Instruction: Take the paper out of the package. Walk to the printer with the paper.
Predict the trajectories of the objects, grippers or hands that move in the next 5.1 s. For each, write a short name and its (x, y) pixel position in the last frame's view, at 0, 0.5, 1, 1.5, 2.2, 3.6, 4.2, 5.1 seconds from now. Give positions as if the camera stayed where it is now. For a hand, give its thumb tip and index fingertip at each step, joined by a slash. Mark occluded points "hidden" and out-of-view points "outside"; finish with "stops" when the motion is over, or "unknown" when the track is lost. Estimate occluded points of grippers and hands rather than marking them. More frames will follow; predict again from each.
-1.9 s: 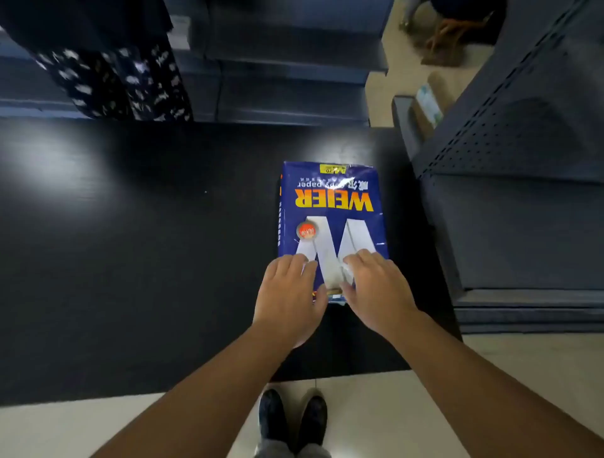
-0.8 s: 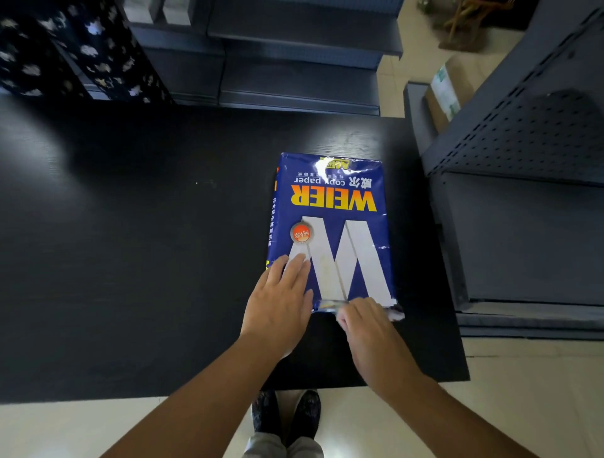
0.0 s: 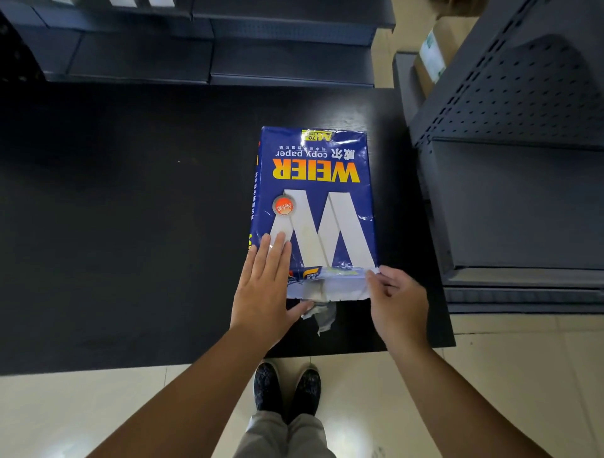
stack of white paper: hidden hidden hidden hidden (319, 303) outside outside hidden
left hand: (313, 299)/(285, 241) (308, 282)/(285, 239) (306, 293)/(282, 244) (306, 296)/(283, 248) (261, 288)/(241, 272) outside outside unknown
right hand: (371, 271)/(379, 266) (368, 273)/(372, 273) (369, 272)/(375, 271) (366, 271)/(372, 272) (375, 325)/(370, 293) outside outside unknown

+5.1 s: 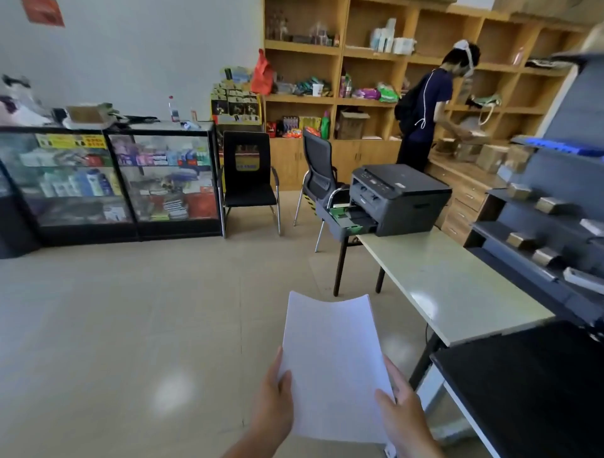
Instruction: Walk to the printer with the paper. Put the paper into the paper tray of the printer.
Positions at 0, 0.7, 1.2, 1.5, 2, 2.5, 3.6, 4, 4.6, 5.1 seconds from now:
stack of white paper: (336, 368) (321, 259) (296, 219) (296, 210) (303, 200) (323, 197) (336, 217) (340, 212) (349, 211) (349, 214)
left hand: (286, 374)/(286, 346) (289, 263)/(289, 248) (270, 222)/(271, 213) (273, 211)/(274, 204) (284, 199)/(287, 192) (307, 192)/(312, 187) (323, 208)/(326, 207) (331, 201)/(334, 201) (331, 200)/(330, 203) (338, 204)/(338, 203)
right hand: (380, 394)/(377, 359) (351, 272)/(348, 249) (317, 226)/(315, 210) (314, 213)/(315, 204) (317, 204)/(319, 194) (330, 204)/(338, 196) (333, 225)/(343, 227) (341, 219)/(348, 225) (355, 218)/(365, 220) (353, 222)/(357, 225)

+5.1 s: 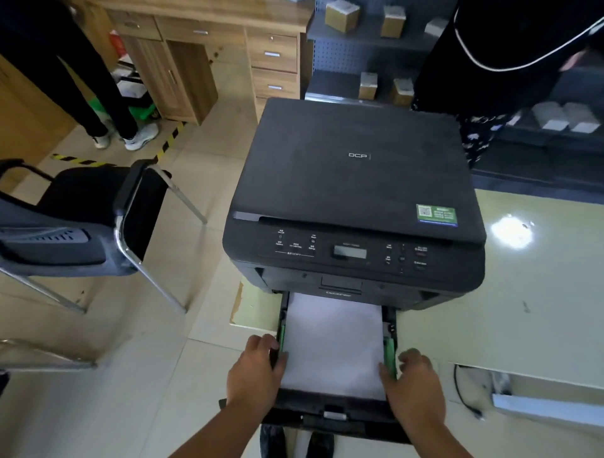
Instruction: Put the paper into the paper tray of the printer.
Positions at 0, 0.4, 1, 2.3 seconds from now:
black printer paper tray with green guides: (334, 365) (334, 366) (334, 366) (335, 300)
left hand: (286, 352)/(279, 349) (283, 351)/(280, 345) (284, 358)/(281, 347) (320, 329)/(314, 307)
right hand: (383, 365)/(399, 363) (393, 371)/(391, 377) (391, 371)/(391, 379) (341, 344)/(351, 297)

